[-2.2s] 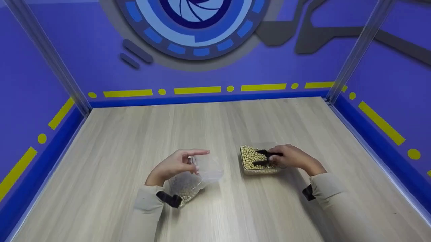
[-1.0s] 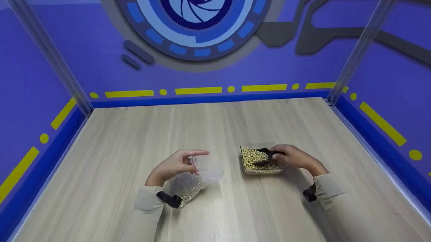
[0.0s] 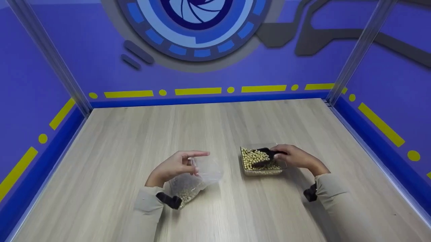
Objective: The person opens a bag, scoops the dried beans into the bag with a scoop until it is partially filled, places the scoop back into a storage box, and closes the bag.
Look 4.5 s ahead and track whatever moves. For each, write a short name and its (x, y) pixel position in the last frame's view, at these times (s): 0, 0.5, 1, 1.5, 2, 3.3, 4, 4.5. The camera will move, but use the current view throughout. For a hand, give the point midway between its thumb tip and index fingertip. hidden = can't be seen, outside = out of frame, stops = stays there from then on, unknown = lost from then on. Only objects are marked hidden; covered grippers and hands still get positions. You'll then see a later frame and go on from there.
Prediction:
black plastic scoop: (261, 157) (261, 157) (260, 157) (261, 156) (261, 154) (262, 150) (260, 148) (254, 147)
right hand: (273, 156) (273, 156) (273, 156) (275, 155) (275, 155) (275, 152) (273, 151) (267, 150)

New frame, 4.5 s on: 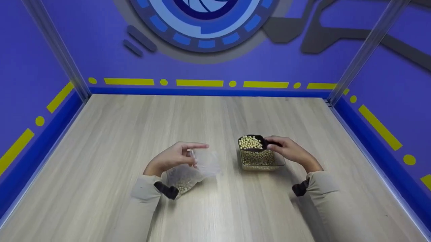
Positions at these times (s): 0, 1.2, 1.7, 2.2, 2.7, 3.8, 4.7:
black plastic scoop: (253, 143) (226, 149) stops
right hand: (266, 145) (241, 150) (238, 149) stops

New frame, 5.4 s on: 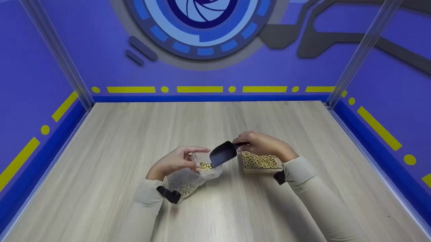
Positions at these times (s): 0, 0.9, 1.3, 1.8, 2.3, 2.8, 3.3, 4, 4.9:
black plastic scoop: (224, 153) (240, 145) (251, 143) (266, 145) (274, 146) (276, 146) (277, 146) (273, 149) (269, 153)
left hand: (206, 161) (198, 155) (198, 155) (200, 156) (201, 158) stops
right hand: (238, 150) (254, 144) (265, 143) (279, 145) (285, 146) (286, 146) (286, 145) (282, 149) (280, 152)

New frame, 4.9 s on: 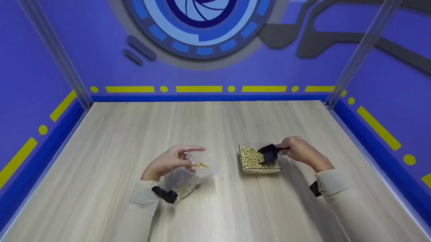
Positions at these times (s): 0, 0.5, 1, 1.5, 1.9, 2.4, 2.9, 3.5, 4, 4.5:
black plastic scoop: (269, 153) (265, 153) (263, 153) (257, 156) stops
right hand: (279, 152) (275, 152) (273, 152) (267, 156) (266, 157) (267, 157) (268, 155) stops

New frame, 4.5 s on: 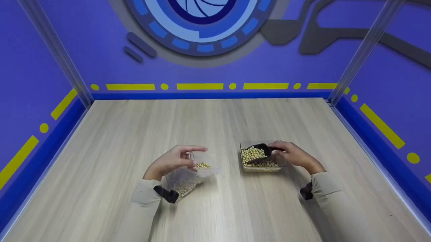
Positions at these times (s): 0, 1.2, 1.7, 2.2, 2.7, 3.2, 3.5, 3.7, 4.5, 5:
black plastic scoop: (258, 153) (259, 149) (259, 146) (251, 145) (240, 145) (232, 146) (228, 147) (226, 149) (221, 152) (220, 153)
right hand: (271, 152) (273, 149) (273, 146) (265, 144) (254, 144) (245, 144) (242, 144) (239, 146) (235, 147) (235, 147)

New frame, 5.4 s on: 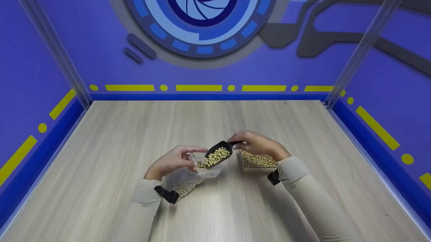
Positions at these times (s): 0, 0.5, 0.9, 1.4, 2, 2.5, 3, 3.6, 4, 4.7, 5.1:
black plastic scoop: (219, 153) (219, 153) (220, 152) (221, 150) (229, 145) (235, 144) (250, 145) (269, 147) (273, 150) (275, 153) (273, 156)
left hand: (204, 160) (204, 160) (203, 160) (203, 160) (199, 155) (194, 151) (195, 151) (198, 153) stops
right hand: (233, 148) (233, 148) (233, 148) (234, 146) (242, 142) (248, 141) (263, 142) (280, 144) (283, 146) (283, 150) (283, 154)

